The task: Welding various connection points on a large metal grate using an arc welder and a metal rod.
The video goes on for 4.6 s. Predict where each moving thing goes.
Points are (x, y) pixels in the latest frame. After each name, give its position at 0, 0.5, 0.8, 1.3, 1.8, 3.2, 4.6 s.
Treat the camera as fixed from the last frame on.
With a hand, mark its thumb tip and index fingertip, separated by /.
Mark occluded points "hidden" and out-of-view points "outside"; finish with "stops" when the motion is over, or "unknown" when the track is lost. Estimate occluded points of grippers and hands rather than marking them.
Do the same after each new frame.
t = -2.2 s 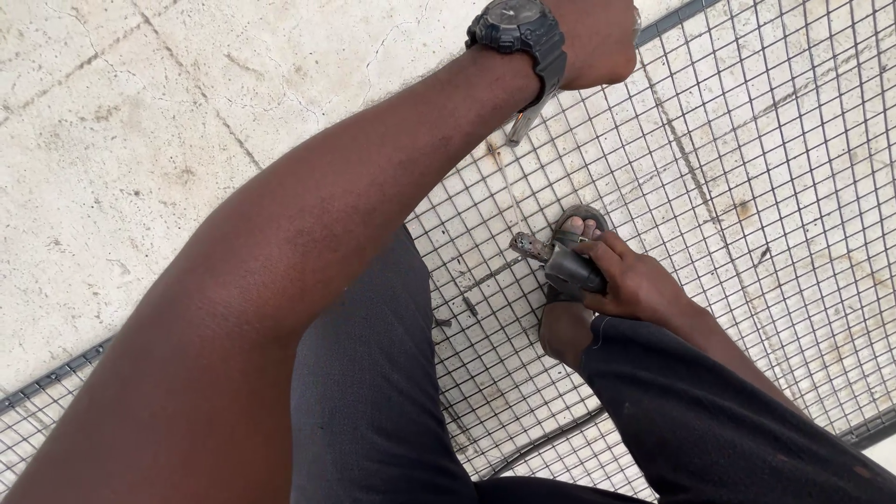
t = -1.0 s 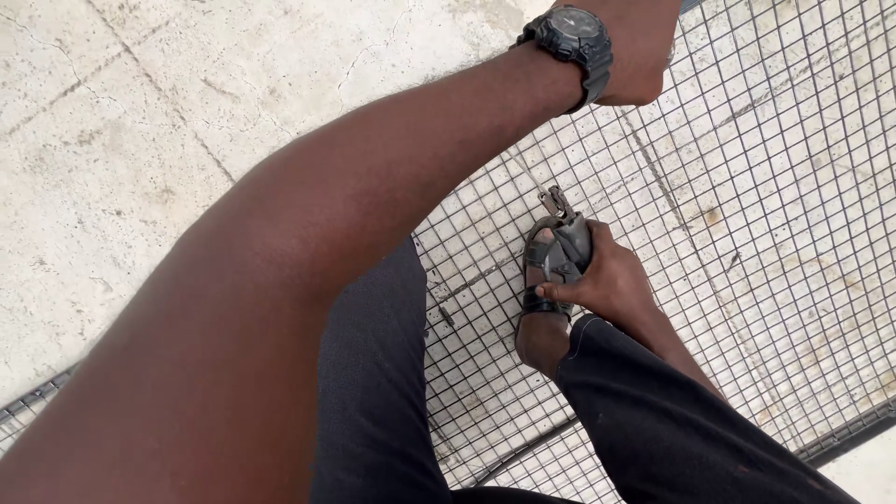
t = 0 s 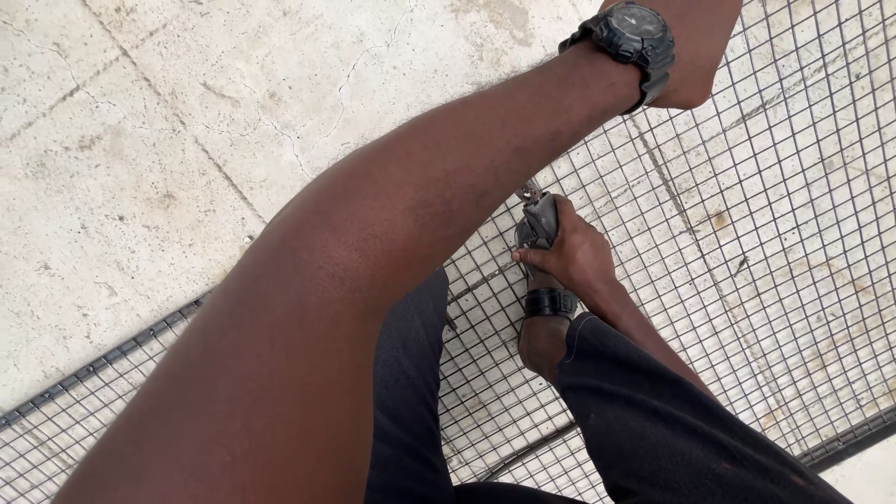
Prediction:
black welding electrode holder with rod: (540, 218) (541, 218) (539, 218) (547, 243) (558, 260) (571, 183) (564, 186)
left hand: (680, 51)/(678, 56) (680, 56)/(678, 59) (680, 59)/(674, 68) (680, 56)/(667, 70) (627, 59)/(625, 49) (710, 36)/(698, 50) (720, 50)/(713, 56)
right hand: (513, 260)/(551, 201) (512, 260)/(550, 202) (513, 259)/(552, 201) (524, 280)/(558, 216) (536, 298)/(571, 237) (538, 219)/(588, 167) (531, 214)/(580, 168)

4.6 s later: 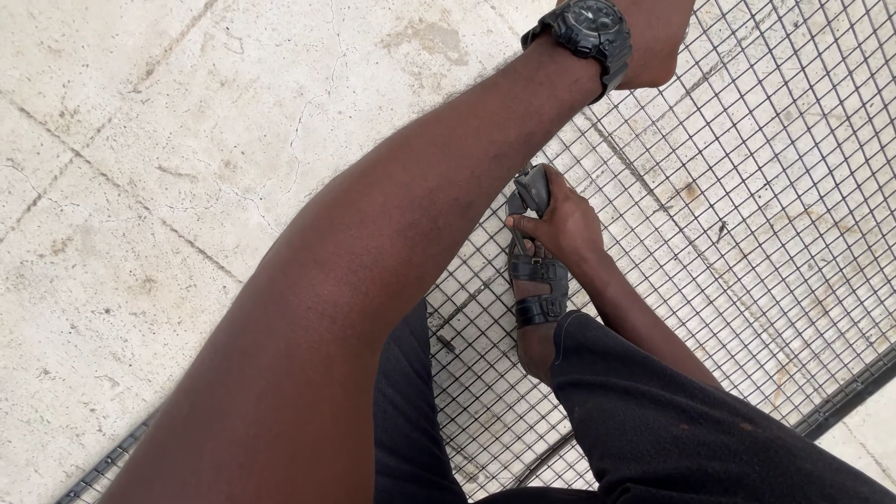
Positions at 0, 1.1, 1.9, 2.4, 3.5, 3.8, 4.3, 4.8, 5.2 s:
black welding electrode holder with rod: (533, 190) (758, 344) (708, 393) hidden outside outside (695, 200) (596, 156) (610, 180)
flat steel chisel: hidden (544, 103) (493, 216) (503, 182) (641, 15) (637, 23) (632, 23) (625, 10) (639, 5)
left hand: (653, 33)/(648, 40) (569, 73)/(554, 72) (471, 247)/(464, 223) (478, 176)/(468, 176) (634, 6)/outside outside outside outside outside
right hand: (506, 225)/(545, 169) (697, 370)/(747, 345) (692, 449)/(721, 416) (702, 373)/(730, 353) (888, 300)/outside (886, 216)/outside (723, 220)/(691, 191) (615, 194)/(590, 152) (627, 214)/(598, 165)

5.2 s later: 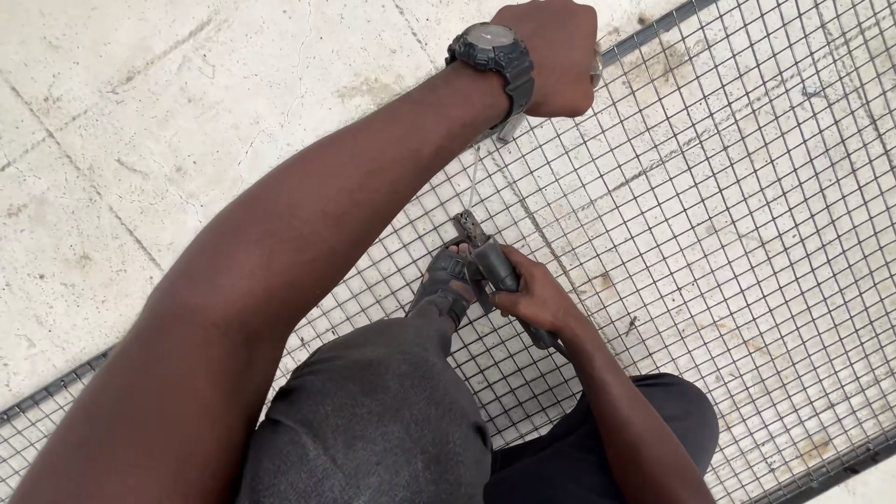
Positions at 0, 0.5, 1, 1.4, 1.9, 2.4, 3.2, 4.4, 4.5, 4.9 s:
black welding electrode holder with rod: (494, 266) (496, 260) (493, 225) (491, 216) (490, 214) (489, 216) (487, 239) (516, 298) (524, 297) (546, 254)
flat steel chisel: (512, 126) (503, 134) hidden hidden hidden hidden hidden (552, 92) (564, 93) hidden
left hand: (562, 81)/(554, 73) (543, 91)/(531, 80) (576, 74)/(571, 62) (583, 69)/(582, 58) (588, 67)/(595, 33) (589, 63)/(603, 25) (584, 62)/(581, 58) (615, 42)/(613, 31) (620, 43)/(615, 34) (640, 47)/(634, 36)
right hand: (499, 301)/(491, 249) (503, 298)/(497, 243) (489, 260)/(497, 205) (488, 249)/(495, 199) (489, 247)/(494, 198) (487, 249)/(493, 198) (493, 272)/(493, 217) (530, 336)/(520, 287) (534, 334)/(525, 284) (543, 286)/(555, 235)

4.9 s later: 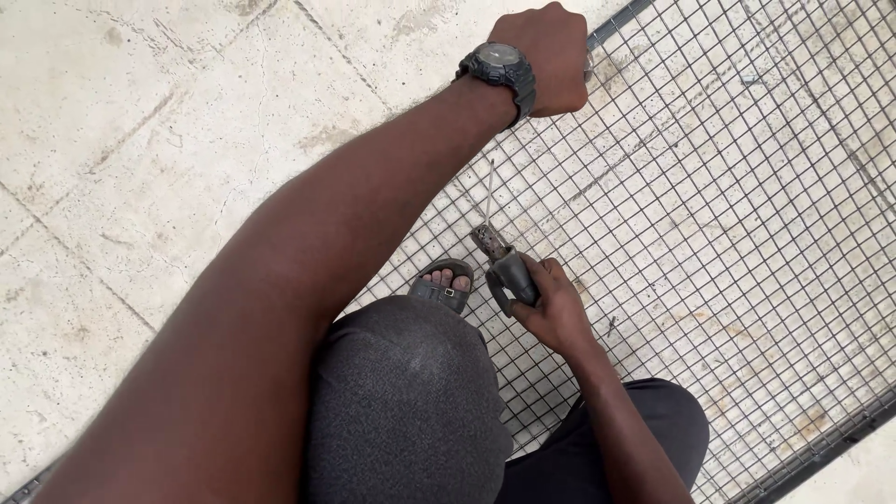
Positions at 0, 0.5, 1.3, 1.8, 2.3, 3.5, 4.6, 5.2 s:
black welding electrode holder with rod: (512, 274) (510, 211) (502, 202) (497, 204) (490, 201) (501, 197) (553, 253) (521, 223)
left hand: (562, 77)/(556, 67) (594, 54)/(586, 52) (598, 49)/(595, 51) (596, 38)/(591, 33) (594, 43)/(583, 37) (594, 45)/(588, 53) (588, 46)/(579, 50) (588, 52)/(576, 42)
right hand: (513, 305)/(519, 255) (478, 247)/(515, 225) (474, 232)/(508, 215) (481, 230)/(513, 208) (478, 232)/(510, 210) (475, 233)/(508, 212) (531, 286)/(560, 257) (499, 263)/(531, 231)

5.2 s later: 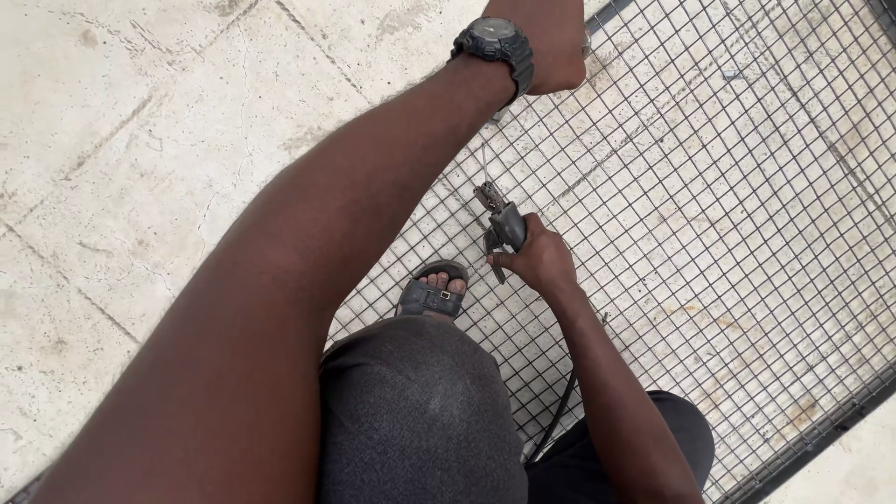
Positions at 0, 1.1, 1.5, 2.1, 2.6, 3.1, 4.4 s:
black welding electrode holder with rod: (508, 225) (490, 202) (490, 201) (476, 221) (483, 237) (633, 292) (760, 329)
flat steel chisel: hidden hidden hidden hidden hidden (505, 124) (504, 105)
left hand: (568, 51)/(556, 42) (568, 46)/(556, 42) (573, 46)/(565, 47) (565, 49)/(556, 46) (571, 55)/(565, 54) (546, 77)/(537, 71) (513, 84)/(488, 87)
right hand: (488, 266)/(518, 233) (469, 237)/(500, 214) (470, 236)/(500, 213) (463, 254)/(490, 223) (473, 271)/(499, 238) (609, 314)/(644, 295) (722, 348)/(744, 333)

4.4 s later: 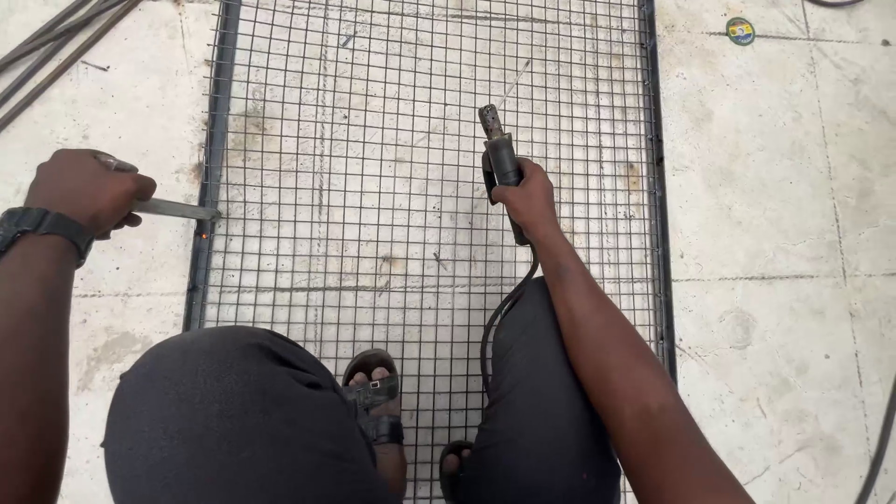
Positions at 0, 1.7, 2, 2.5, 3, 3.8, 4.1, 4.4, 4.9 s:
black welding electrode holder with rod: (503, 161) hidden (319, 54) (332, 98) (323, 139) (271, 148) stops
flat steel chisel: (161, 206) (74, 160) (103, 129) (142, 76) (168, 21) hidden hidden hidden hidden
left hand: (145, 189)/(133, 207) (66, 180)/(63, 185) (97, 143)/(91, 154) (128, 92)/(120, 97) (162, 45)/(156, 45) (153, 34)/(153, 43) (160, 30)/(156, 30) (155, 32)/(153, 36) (161, 31)/(159, 36)

